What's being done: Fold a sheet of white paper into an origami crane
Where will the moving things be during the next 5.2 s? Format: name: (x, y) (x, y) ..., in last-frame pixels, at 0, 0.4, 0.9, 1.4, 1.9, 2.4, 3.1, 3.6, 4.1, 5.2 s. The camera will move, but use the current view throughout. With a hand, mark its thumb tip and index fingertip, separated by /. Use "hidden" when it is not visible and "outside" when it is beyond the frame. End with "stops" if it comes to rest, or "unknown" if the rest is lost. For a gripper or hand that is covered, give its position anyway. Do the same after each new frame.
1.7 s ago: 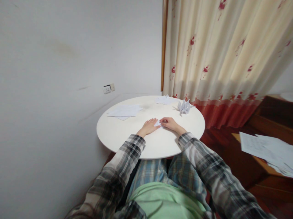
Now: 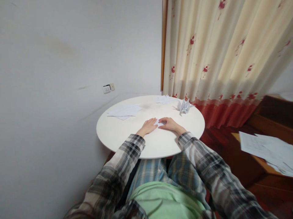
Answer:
folded white paper: (158, 123) (158, 124) (157, 123) (159, 125) (159, 122) (156, 122) (159, 126) (161, 129) stops
left hand: (157, 125)/(157, 119) (157, 124)/(157, 119) (159, 125)/(157, 119) (156, 122)/(159, 120) (157, 123)/(157, 119) (154, 122)/(153, 119) (156, 123)/(159, 122) (161, 126)/(163, 125) stops
right hand: (159, 127)/(159, 123) (160, 127)/(158, 122) (159, 126)/(158, 123) (162, 122)/(160, 121) (163, 121)/(164, 119) (164, 121)/(165, 119) (162, 122)/(165, 118) (162, 122)/(165, 119) (163, 122)/(166, 119) (165, 120)/(167, 118)

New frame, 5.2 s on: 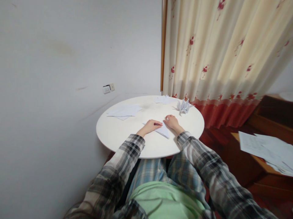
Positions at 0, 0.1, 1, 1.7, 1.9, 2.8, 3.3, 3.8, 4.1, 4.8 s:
folded white paper: (162, 130) (162, 130) (162, 124) (161, 124) (161, 124) (160, 122) stops
left hand: (161, 127)/(163, 125) (161, 127)/(163, 125) (162, 127)/(160, 123) (162, 127)/(160, 121) (162, 126)/(160, 121) (157, 123)/(158, 121) (157, 122)/(157, 120) (160, 125)/(158, 117) (158, 125)/(158, 117) (155, 125)/(158, 117)

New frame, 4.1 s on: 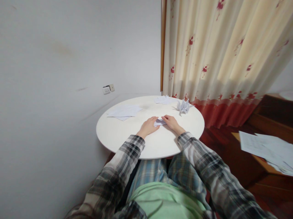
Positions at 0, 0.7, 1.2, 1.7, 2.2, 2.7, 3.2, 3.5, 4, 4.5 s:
left hand: (158, 126)/(158, 118) (156, 125)/(158, 118) (151, 124)/(156, 116) (152, 124)/(157, 121) (151, 122)/(155, 120) (150, 121)/(153, 116) (152, 122)/(157, 114) (153, 122)/(158, 115) (153, 119)/(155, 116) (154, 119)/(154, 118)
right hand: (162, 117)/(163, 120) (163, 119)/(162, 121) (161, 121)/(160, 123) (160, 121)/(160, 123) (160, 126)/(158, 122) (162, 120)/(162, 112) (160, 120)/(158, 117) (163, 122)/(159, 118) stops

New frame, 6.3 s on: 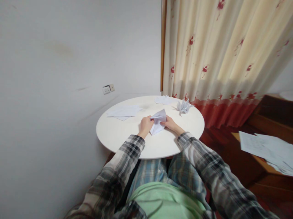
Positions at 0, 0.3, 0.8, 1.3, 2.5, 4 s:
right hand: (162, 123)/(160, 119) (162, 122)/(161, 117) (164, 121)/(162, 119) (164, 121)/(161, 120) (165, 121)/(160, 118) (169, 122)/(161, 118)

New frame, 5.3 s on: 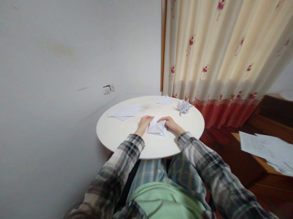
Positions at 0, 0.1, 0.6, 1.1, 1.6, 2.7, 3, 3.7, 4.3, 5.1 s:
folded white paper: (157, 127) (156, 127) (156, 127) (155, 127) (156, 127) (157, 125) (157, 122) (158, 120) (158, 120) (157, 122)
right hand: (164, 123)/(158, 122) (164, 123)/(158, 122) (163, 122)/(158, 122) (162, 118)/(157, 121) (161, 119)/(158, 120) (162, 119)/(161, 120) (164, 117)/(163, 118) (165, 116)/(164, 117) (166, 117)/(163, 117) (165, 120)/(163, 120)

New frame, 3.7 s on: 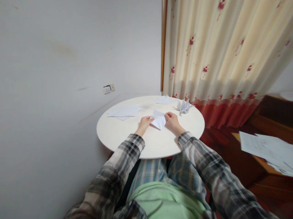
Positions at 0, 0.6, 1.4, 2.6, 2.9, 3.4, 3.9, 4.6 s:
folded white paper: (158, 120) (158, 120) (158, 122) (160, 124) (160, 122) (162, 123) stops
left hand: (155, 119)/(154, 118) (152, 118)/(152, 118) (153, 121)/(154, 116) (160, 127)/(163, 123) (161, 125)/(162, 124) (162, 123)/(160, 126) (163, 125)/(162, 127) (164, 128)/(164, 129)
right hand: (165, 116)/(164, 117) (166, 117)/(163, 117) (165, 120)/(163, 120) (164, 120)/(161, 119) stops

